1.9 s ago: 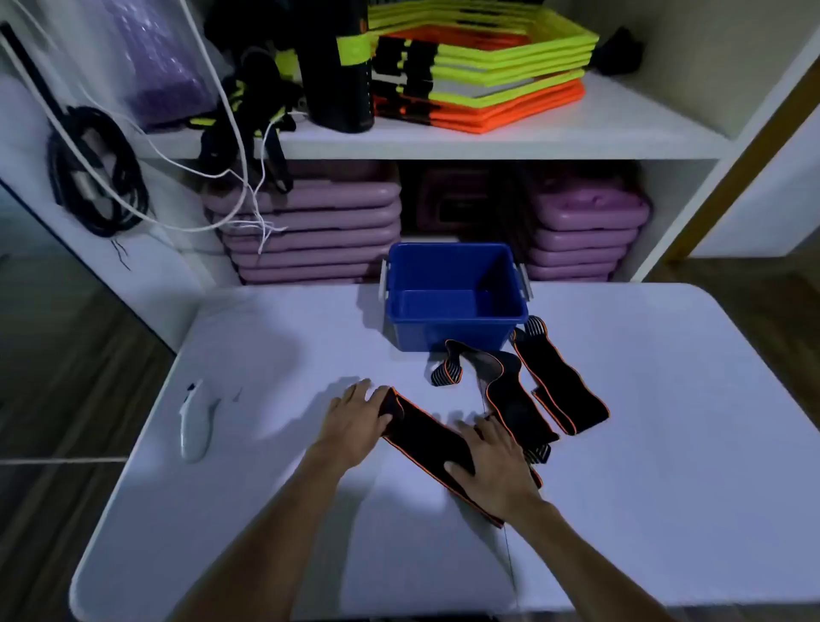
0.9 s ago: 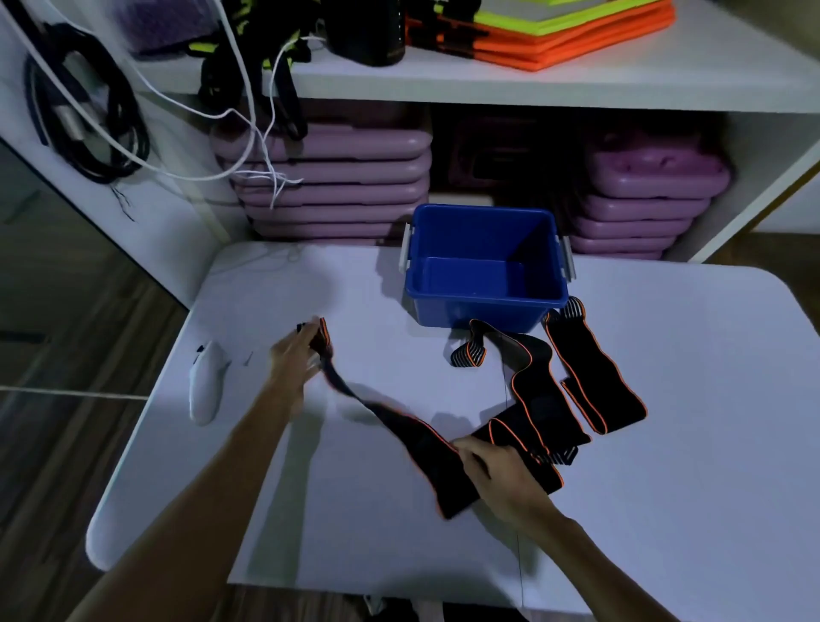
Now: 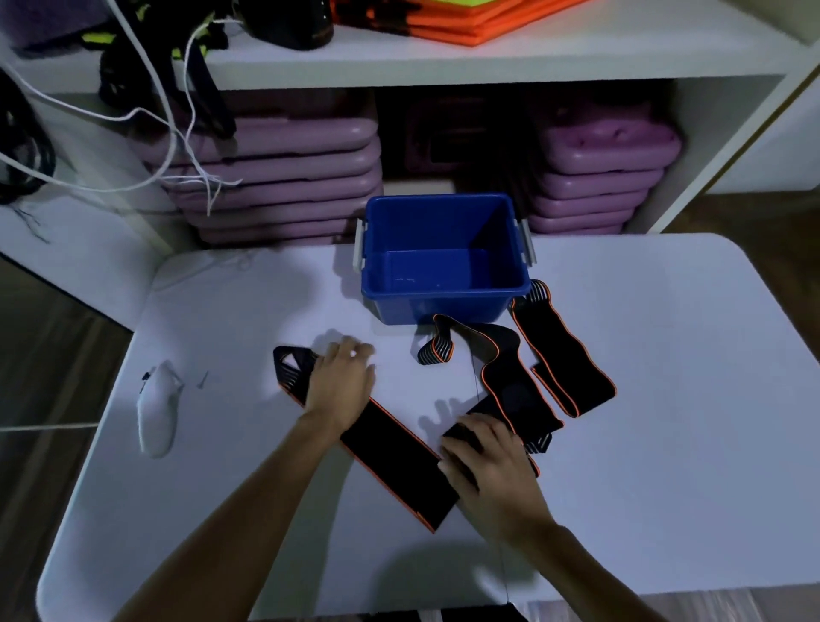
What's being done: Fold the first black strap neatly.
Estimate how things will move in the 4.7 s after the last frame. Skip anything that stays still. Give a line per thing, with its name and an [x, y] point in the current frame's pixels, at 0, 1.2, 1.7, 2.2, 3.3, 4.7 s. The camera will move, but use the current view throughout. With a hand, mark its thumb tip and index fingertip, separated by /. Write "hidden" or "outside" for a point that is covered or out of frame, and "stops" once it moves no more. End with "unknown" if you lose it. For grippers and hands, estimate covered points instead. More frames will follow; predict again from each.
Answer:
black strap with orange edges: [388, 453] [391, 489] hidden hidden hidden hidden
black strap with orange edges: [507, 376] [346, 404] [345, 410] [354, 423] [347, 415] [322, 416]
left hand: [367, 367]/[368, 349] [243, 323]/[244, 325] [278, 338]/[267, 342] [279, 362]/[279, 358] [247, 339]/[261, 334] [362, 524]/[358, 497]
right hand: [445, 461]/[446, 448] [389, 411]/[392, 415] [390, 519]/[402, 438] [406, 540]/[410, 469] [409, 527]/[406, 461] [407, 500]/[378, 473]

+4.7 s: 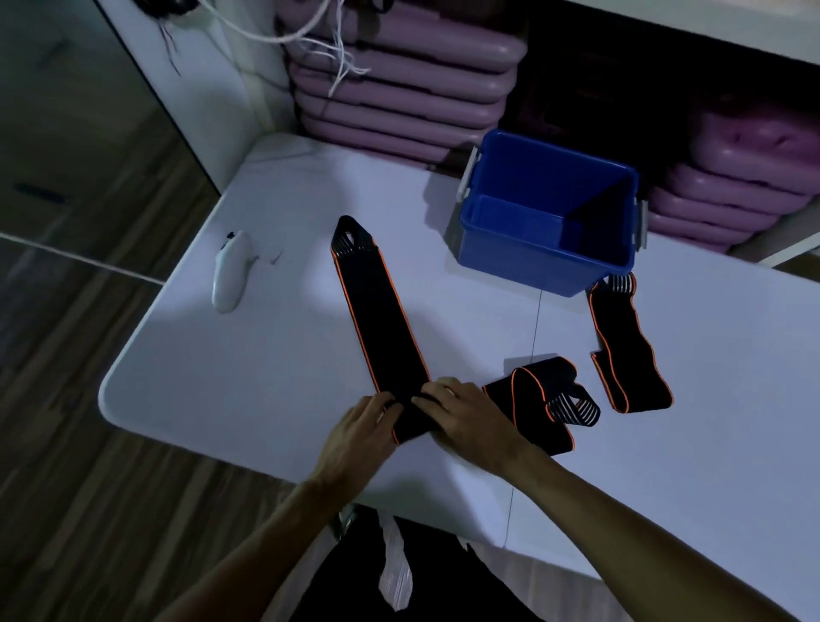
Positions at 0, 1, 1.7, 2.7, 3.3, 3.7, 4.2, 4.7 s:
black strap with orange edges: [382, 327] [390, 326] [389, 318] [400, 316] [415, 323] [416, 322] [418, 319] [422, 330]
left hand: [393, 434]/[396, 409] [395, 393]/[387, 369] [392, 398]/[387, 398] [388, 391]/[383, 353] [399, 330]/[383, 333] [401, 349]/[382, 344] [390, 369]/[395, 336] [409, 331]/[399, 303]
right hand: [438, 429]/[419, 396] [418, 383]/[407, 371] [421, 386]/[413, 380] [422, 400]/[414, 363] [425, 341]/[427, 336] [422, 370]/[429, 340] [424, 368]/[428, 333] [440, 331]/[446, 312]

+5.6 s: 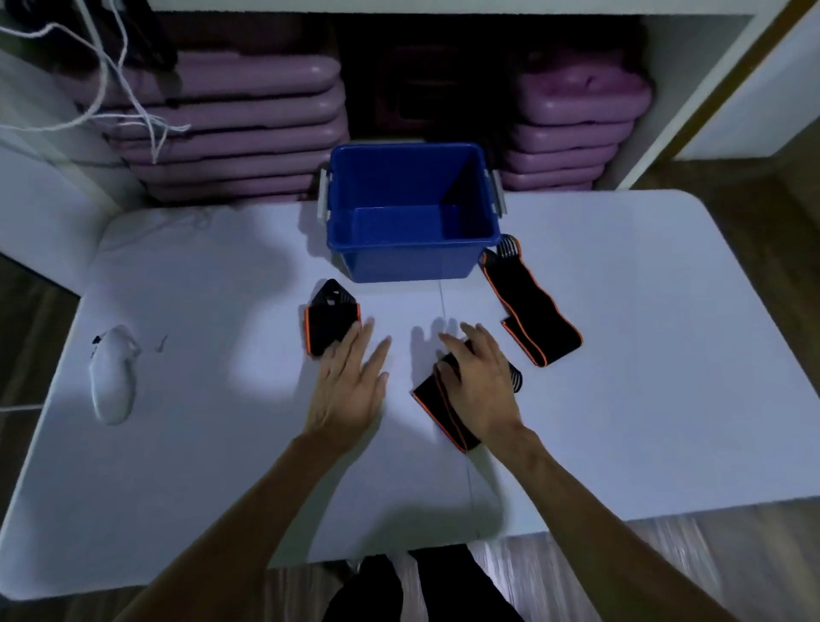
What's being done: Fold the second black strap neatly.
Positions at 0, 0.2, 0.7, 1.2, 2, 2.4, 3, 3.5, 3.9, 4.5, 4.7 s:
black strap with orange edges: [448, 404] [491, 399] [494, 406] [475, 397] [472, 336] [371, 436] [299, 430] [383, 397] [411, 405] stops
black strap with orange edges: [529, 307] [529, 307] [529, 307] [529, 307] [529, 307] [529, 307] [529, 307] [529, 307] [527, 302] [564, 325] [588, 342]
left hand: [380, 373]/[382, 341] [480, 400]/[485, 370] [524, 357]/[522, 371] [500, 330]/[498, 334] [460, 252]/[469, 260] [239, 373]/[247, 365] [177, 388]/[177, 378] [278, 378]/[271, 370] [447, 291]/[448, 280] [502, 284]/[507, 278] [558, 288]/[543, 293]
right hand: [448, 363]/[447, 334] [531, 394]/[525, 369] [512, 393]/[514, 374] [521, 388]/[530, 363] [438, 371]/[450, 359] [434, 390]/[450, 396] [380, 487]/[364, 451] [481, 443]/[460, 403] [537, 356]/[561, 324] [634, 369]/[624, 338] [664, 361]/[645, 337]

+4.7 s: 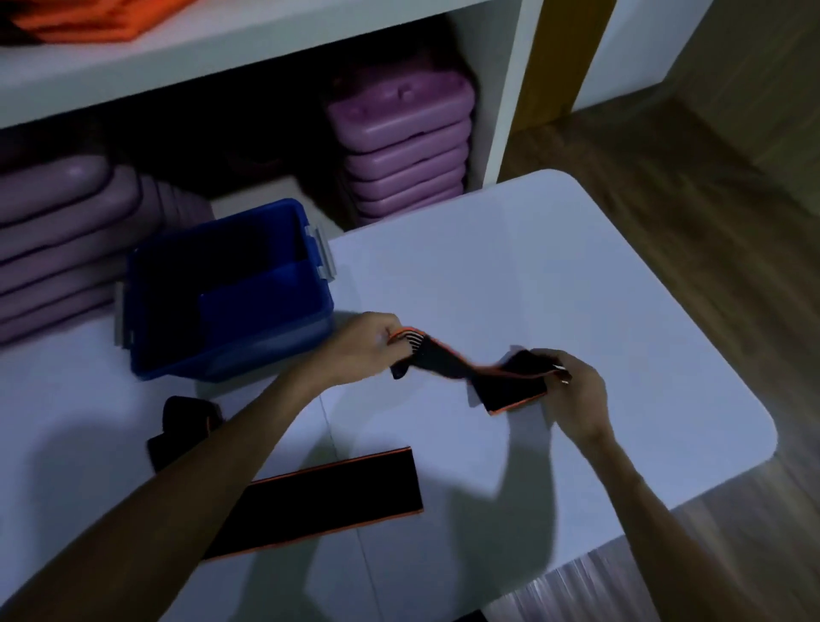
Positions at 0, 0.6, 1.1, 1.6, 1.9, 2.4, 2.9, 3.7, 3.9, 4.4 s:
black strap with orange edges: [477, 376] [260, 514] [253, 517] [264, 508] [258, 512] [231, 518] [209, 552] [160, 563] stops
left hand: [405, 347]/[395, 354] [67, 550]/[74, 542] [74, 574]/[39, 606] [103, 560]/[99, 562] [75, 553]/[60, 577] [39, 550]/[45, 535] [137, 567]/[115, 541] outside outside outside
right hand: [552, 379]/[528, 358] [284, 487]/[313, 480] [324, 482]/[332, 461] [324, 537]/[324, 478] [339, 533]/[341, 473] [326, 567]/[315, 504] outside/[270, 579] [257, 603]/[244, 592] [230, 588]/[224, 588] [270, 592]/[233, 591]

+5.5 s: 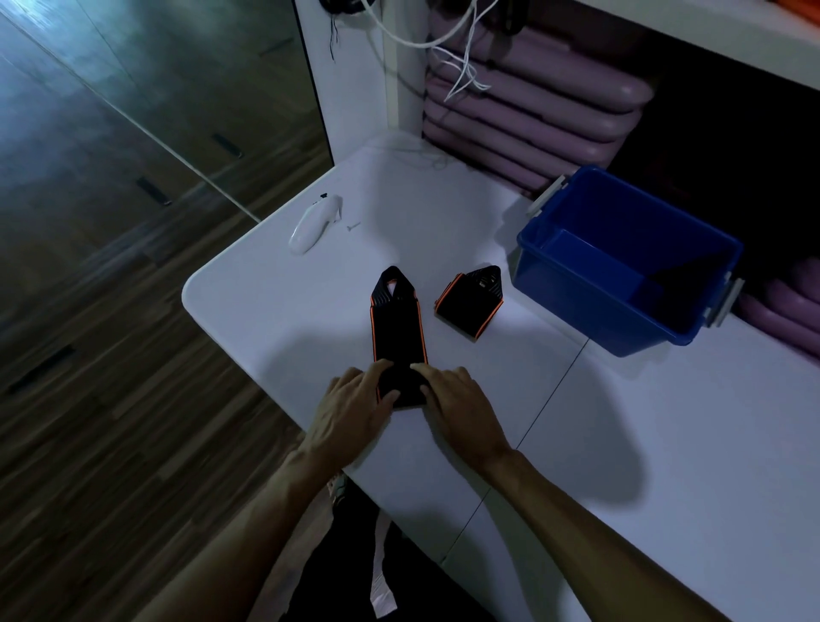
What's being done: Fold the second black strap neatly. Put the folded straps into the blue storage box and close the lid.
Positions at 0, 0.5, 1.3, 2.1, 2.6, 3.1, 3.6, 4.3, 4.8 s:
black strap with orange edges: [469, 303] [469, 303] [469, 303] [469, 303] [469, 303] [469, 303] [469, 303] [516, 286] [638, 255]
black strap with orange edges: [398, 337] [404, 336] [408, 339] [414, 348] [553, 211] [569, 251] stops
left hand: [397, 391]/[389, 364] [391, 404]/[384, 371] [399, 350]/[384, 339] [409, 349]/[406, 331] [542, 211]/[555, 172] [562, 230]/[572, 192] [462, 260]/[450, 260] [501, 274]/[491, 264] [637, 244]/[629, 226]
right hand: [423, 387]/[417, 368] [428, 411]/[421, 365] [419, 373]/[424, 349] [426, 357]/[435, 346] [554, 231]/[571, 221] [572, 268]/[570, 273] [541, 260]/[542, 263] [526, 290]/[526, 280] [659, 243]/[667, 256]

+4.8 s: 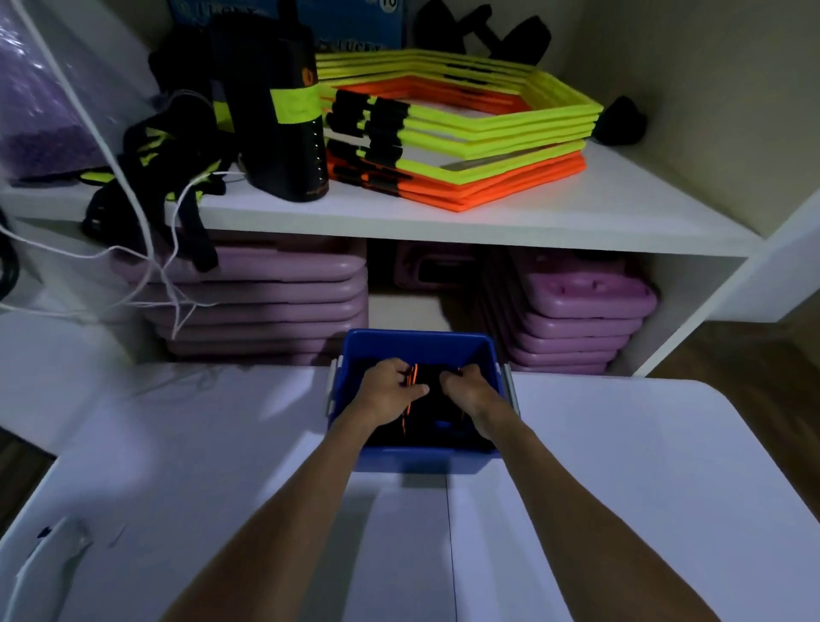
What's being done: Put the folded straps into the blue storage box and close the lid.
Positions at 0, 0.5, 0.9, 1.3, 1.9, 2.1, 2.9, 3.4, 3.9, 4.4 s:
black strap with orange edges: [433, 398] [436, 419] [429, 421] [446, 438] hidden hidden hidden hidden hidden hidden
blue box lid with black handle: hidden hidden hidden hidden hidden hidden hidden [424, 415] [418, 394] [419, 394]
left hand: [426, 387]/[411, 370] [430, 423]/[426, 414] [415, 408]/[407, 398] [529, 256]/[512, 213] unknown
right hand: [440, 377]/[452, 375] [439, 416]/[442, 419] [443, 415]/[448, 408] [548, 277]/[565, 250] unknown

